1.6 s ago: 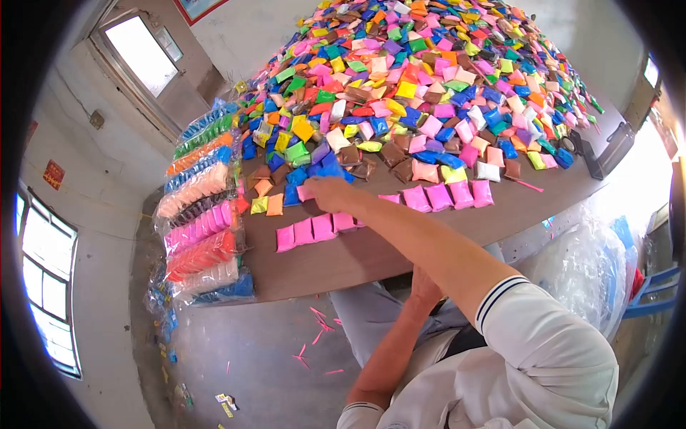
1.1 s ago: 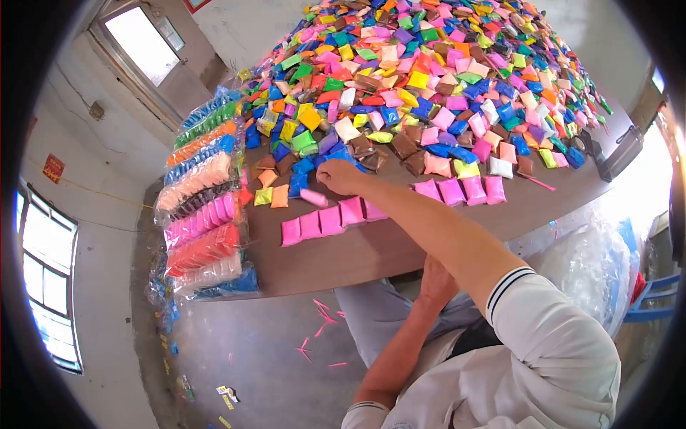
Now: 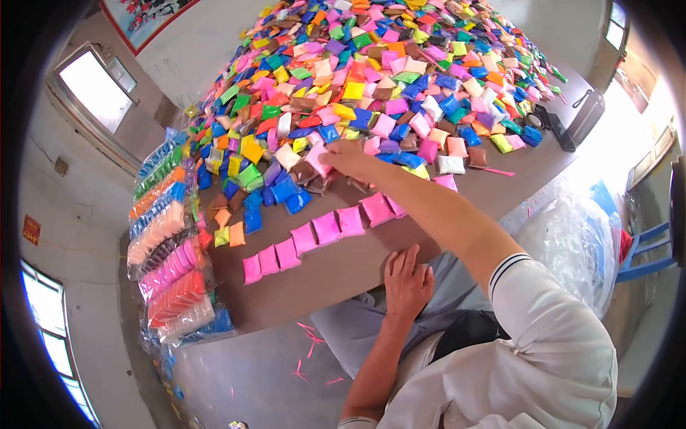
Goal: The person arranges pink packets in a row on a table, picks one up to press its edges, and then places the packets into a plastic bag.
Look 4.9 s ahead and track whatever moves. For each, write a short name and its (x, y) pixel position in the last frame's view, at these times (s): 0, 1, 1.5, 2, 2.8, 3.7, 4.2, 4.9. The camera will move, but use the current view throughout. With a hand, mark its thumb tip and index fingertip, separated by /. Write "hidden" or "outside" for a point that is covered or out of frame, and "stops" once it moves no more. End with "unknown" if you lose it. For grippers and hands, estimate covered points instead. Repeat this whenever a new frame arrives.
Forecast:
bright pink packet: hidden hidden hidden hidden hidden (422, 82) (381, 230) (374, 238)
left hand: (428, 270)/(420, 272) (428, 265)/(421, 271) (383, 250)/(374, 253) (370, 253)/(363, 259) (370, 253)/(363, 259) (369, 251)/(363, 257) (375, 251)/(363, 253) (385, 255)/(371, 256)
right hand: (319, 158)/(320, 164) (485, 132)/(481, 145) (481, 191)/(482, 191) (480, 191)/(480, 189) (413, 83)/(415, 64) (425, 83)/(421, 80) (389, 232)/(404, 230) (378, 242)/(390, 238)

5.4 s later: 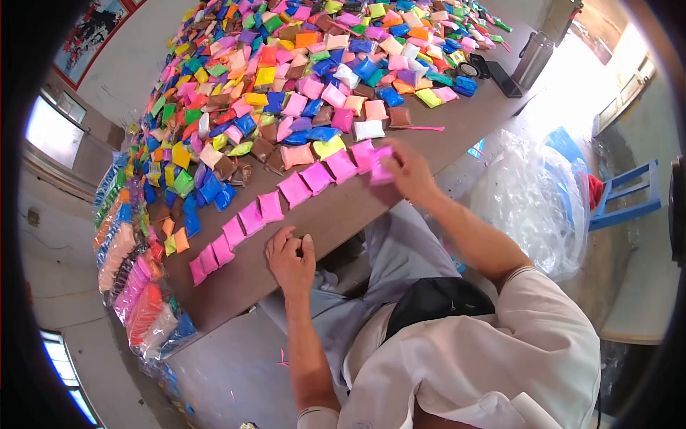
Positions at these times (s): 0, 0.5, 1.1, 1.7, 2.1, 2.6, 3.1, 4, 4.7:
left hand: (307, 239)/(300, 248) (308, 239)/(301, 250) (309, 242)/(302, 251) (309, 244)/(303, 254) (315, 251)/(295, 237) (315, 252)/(298, 236) (311, 248)/(305, 257) stops
right hand: (382, 160)/(384, 144) (387, 148)/(390, 133) (369, 149)/(370, 135) (247, 244)/(229, 226) (223, 285)/(205, 264) (242, 257)/(229, 233) (265, 230)/(255, 203) (281, 217)/(284, 184) (320, 207)/(331, 166)

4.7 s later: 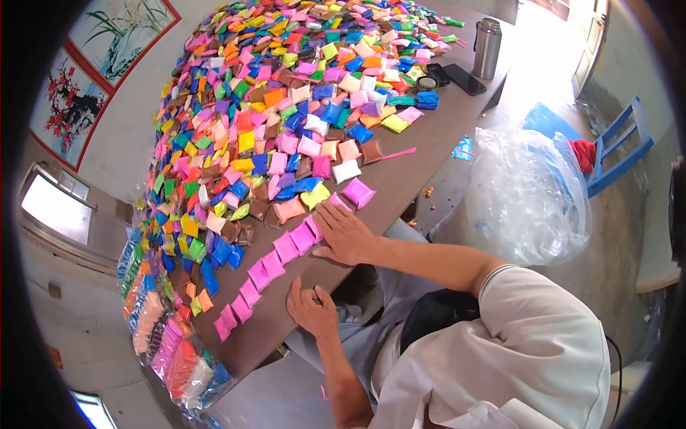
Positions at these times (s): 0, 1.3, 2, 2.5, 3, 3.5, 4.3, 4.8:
bright pink packet: hidden (277, 142) (277, 142) (281, 139) (291, 163) (301, 269) (302, 277) (302, 283)
left hand: (317, 287)/(314, 298) (307, 283)/(306, 295) (302, 275)/(302, 286) (300, 276)/(301, 285) (303, 275)/(301, 281) (306, 283)/(302, 281) (303, 281)/(301, 278) (299, 282)/(300, 281)
right hand: (316, 251)/(317, 213) (350, 214)/(350, 190) (280, 138)/(277, 142) (292, 138)/(289, 133) (298, 164)/(292, 158) (305, 267)/(303, 269) (299, 277)/(306, 277) (308, 282)/(305, 272)

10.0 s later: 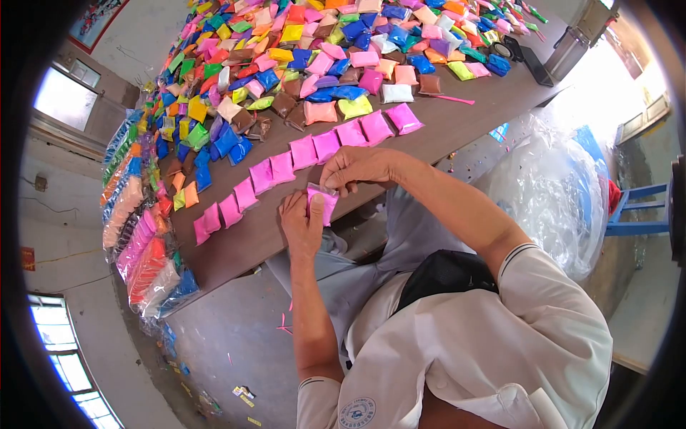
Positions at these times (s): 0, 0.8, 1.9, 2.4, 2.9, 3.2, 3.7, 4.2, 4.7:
bright pink packet: (322, 204) (323, 204) (322, 199) (308, 193) (320, 190) (319, 194) (313, 194) stops
left hand: (320, 196)/(316, 199) (320, 196)/(316, 197) (310, 197)/(314, 195) (299, 199)/(306, 194) (309, 195)/(304, 190) (310, 196)/(307, 191) stops
right hand: (327, 187)/(326, 192) (325, 186)/(325, 191) (329, 192)/(324, 188) (314, 190)/(304, 179) (336, 186)/(325, 188) (337, 191)/(321, 191) (331, 189)/(320, 190) (336, 188)/(328, 190) (331, 187)/(329, 191)

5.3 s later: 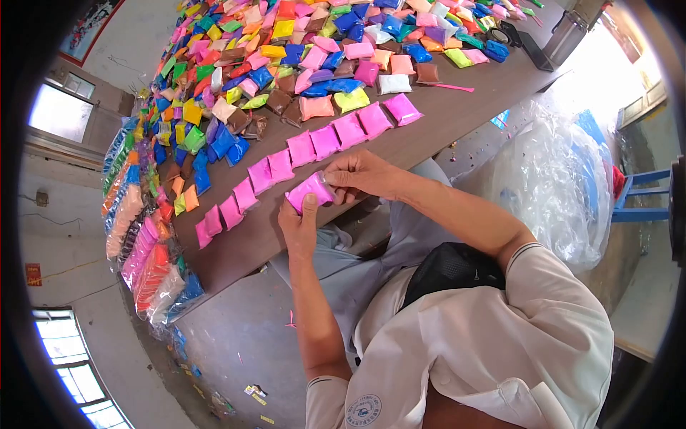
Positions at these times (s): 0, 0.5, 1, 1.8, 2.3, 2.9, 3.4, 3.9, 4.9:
right hand: (326, 177)/(326, 189) (326, 177)/(326, 188) (329, 179)/(324, 186) (329, 179)/(321, 177) (330, 176)/(324, 169) (332, 175)/(330, 172) (380, 156)/(379, 153) (351, 161)/(347, 162) (326, 173)/(325, 174)

